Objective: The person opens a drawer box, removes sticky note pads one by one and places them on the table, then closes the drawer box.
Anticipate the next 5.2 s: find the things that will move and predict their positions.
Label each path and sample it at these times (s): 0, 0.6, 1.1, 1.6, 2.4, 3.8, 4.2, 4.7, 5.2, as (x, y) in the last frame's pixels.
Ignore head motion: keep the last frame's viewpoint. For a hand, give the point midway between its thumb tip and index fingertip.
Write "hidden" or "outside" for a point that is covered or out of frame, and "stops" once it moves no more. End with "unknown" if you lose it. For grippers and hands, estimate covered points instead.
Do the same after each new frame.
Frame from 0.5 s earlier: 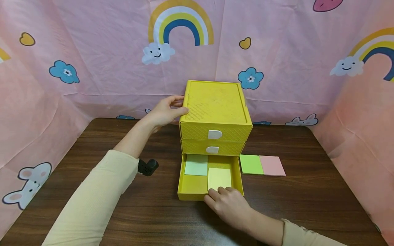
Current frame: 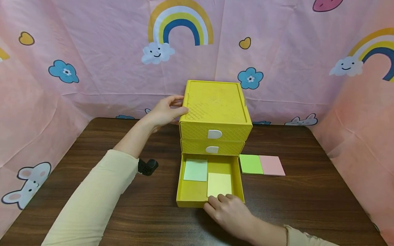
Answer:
right hand: (206, 204) (206, 211) (205, 217) (203, 218) (198, 202) (192, 174) (190, 177) stops

